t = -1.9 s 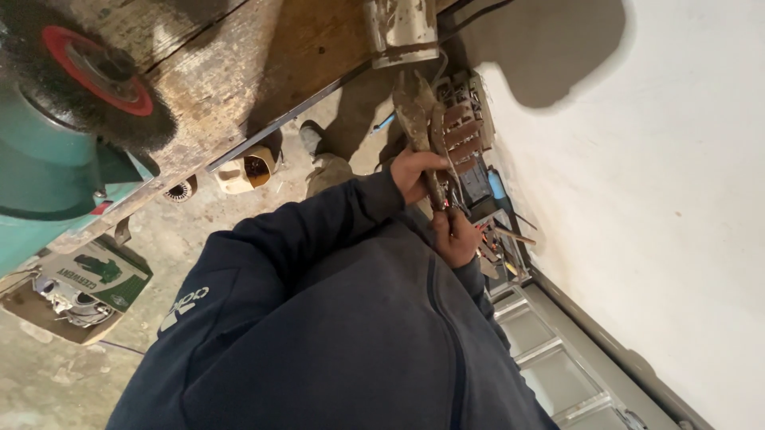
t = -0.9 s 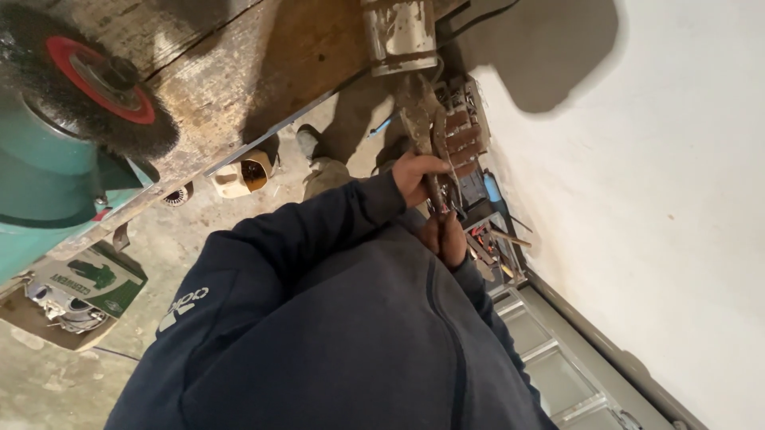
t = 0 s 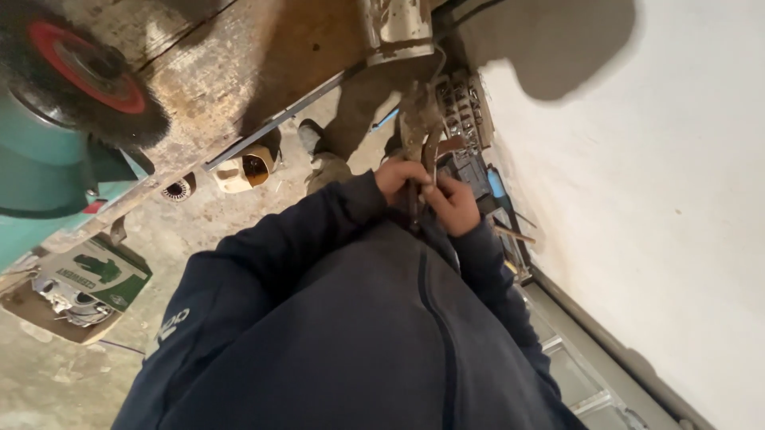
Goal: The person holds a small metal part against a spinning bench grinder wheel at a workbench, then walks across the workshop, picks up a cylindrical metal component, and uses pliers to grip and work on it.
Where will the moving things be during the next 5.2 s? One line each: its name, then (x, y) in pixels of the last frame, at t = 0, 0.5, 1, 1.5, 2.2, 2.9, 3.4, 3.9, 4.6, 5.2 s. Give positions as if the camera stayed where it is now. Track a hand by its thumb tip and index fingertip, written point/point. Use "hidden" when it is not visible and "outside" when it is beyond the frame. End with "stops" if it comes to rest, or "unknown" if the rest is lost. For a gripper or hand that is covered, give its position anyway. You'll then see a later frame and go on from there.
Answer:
rusty locking pliers: (420, 137) (400, 123) (402, 120) (411, 114) (410, 115) (415, 121) (416, 117) (399, 114) (395, 116) (432, 136)
left hand: (423, 175)/(432, 178) (400, 155)/(404, 135) (413, 155)/(419, 111) (426, 155)/(438, 110) (423, 136)/(433, 103) (431, 126)/(426, 104) (434, 129)/(434, 113) (419, 127)/(419, 133) (415, 21)/(419, 9) (424, 102)/(440, 78)
right hand: (430, 188)/(424, 187) (440, 173)/(437, 179) (453, 157)/(450, 163) (472, 145)/(460, 144) (464, 141)/(454, 147) (443, 167)/(419, 162) (424, 178)/(407, 166) (404, 166)/(401, 181) (396, 169)/(392, 182) (433, 194)/(431, 195)

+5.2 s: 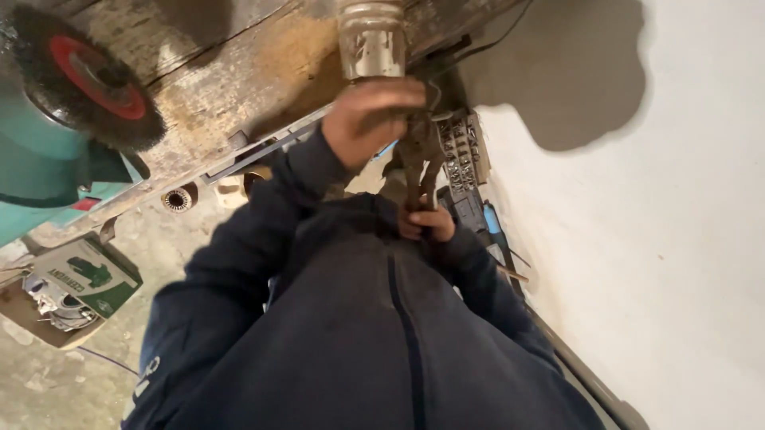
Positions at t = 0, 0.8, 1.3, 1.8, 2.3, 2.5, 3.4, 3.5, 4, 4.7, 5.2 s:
rusty locking pliers: (418, 161) (441, 209) (433, 222) (424, 229) (409, 211) (405, 202) (406, 209) (404, 209) (419, 236) (411, 193) (416, 184)
metal snap ring: hidden (418, 161) (410, 177) (393, 195) (375, 172) (377, 162) (382, 177) (379, 178) (401, 273) (320, 120) (282, 50)
left hand: (402, 125)/(418, 105) (425, 196)/(450, 150) (413, 219)/(442, 162) (391, 251)/(428, 178) (388, 211)/(399, 153) (386, 200)/(406, 147) (377, 225)/(421, 167) (378, 231)/(422, 170) (393, 309)/(443, 253) (344, 185)/(319, 118) (311, 83)/(253, 10)
right hand: (416, 216)/(415, 218) (454, 257)/(451, 253) (454, 278)/(459, 274) (454, 278)/(459, 268) (434, 240)/(439, 226) (425, 237)/(419, 214) (436, 228)/(424, 209) (436, 229)/(418, 207) (455, 231)/(432, 221) (445, 209)/(440, 194) (447, 207)/(448, 195)

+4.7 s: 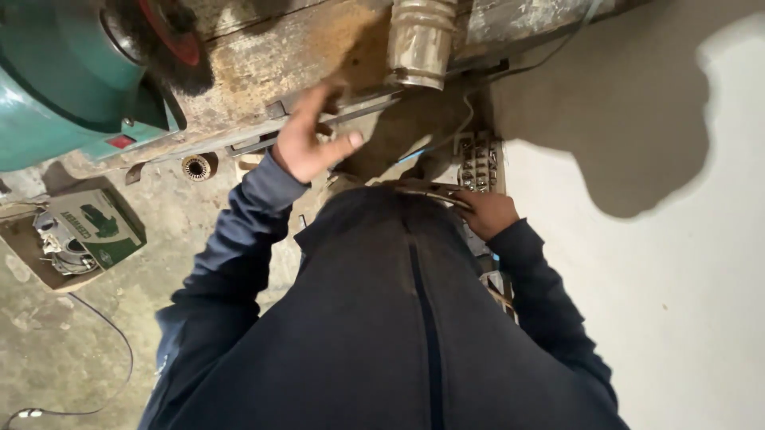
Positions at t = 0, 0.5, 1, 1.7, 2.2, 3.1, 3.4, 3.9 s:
rusty locking pliers: (424, 190) (431, 183) (397, 172) (351, 128) (437, 197) (431, 260) (434, 276) (427, 246)
metal snap ring: (351, 94) (327, 26) (311, 37) (311, 37) (311, 37) hidden hidden hidden
left hand: (364, 159)/(351, 91) (349, 63)/outside (387, 212)/(381, 160) (315, 175)/(335, 124) (352, 206)/(368, 189) (413, 213)/(418, 205) (424, 228)/(428, 215) (353, 215)/(349, 205)
right hand: (455, 210)/(453, 195) (458, 211)/(460, 199) (417, 192)/(416, 177) (349, 160)/(357, 133) (419, 204)/(422, 200) (427, 254)/(419, 253) (433, 272)/(425, 271) (425, 243)/(420, 243)

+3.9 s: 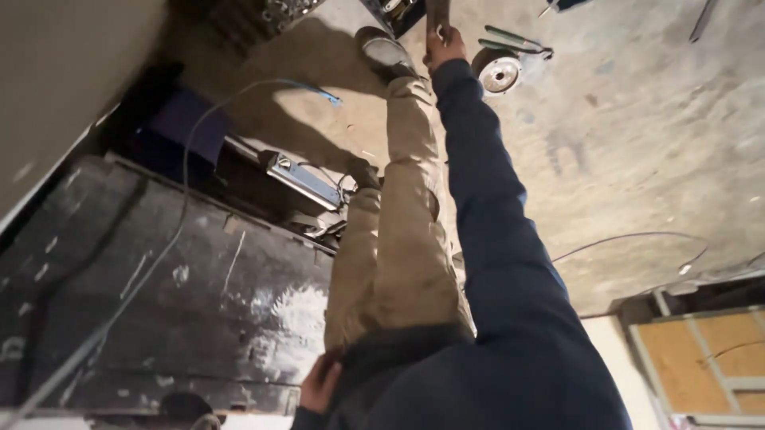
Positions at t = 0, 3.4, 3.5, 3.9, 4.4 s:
thin screwdriver: hidden hidden hidden (443, 78) (340, 343)
right hand: (429, 32)/(437, 29) (400, 9)/outside (408, 26)/(400, 14) (447, 109)/(456, 103) (336, 343)/(305, 328)

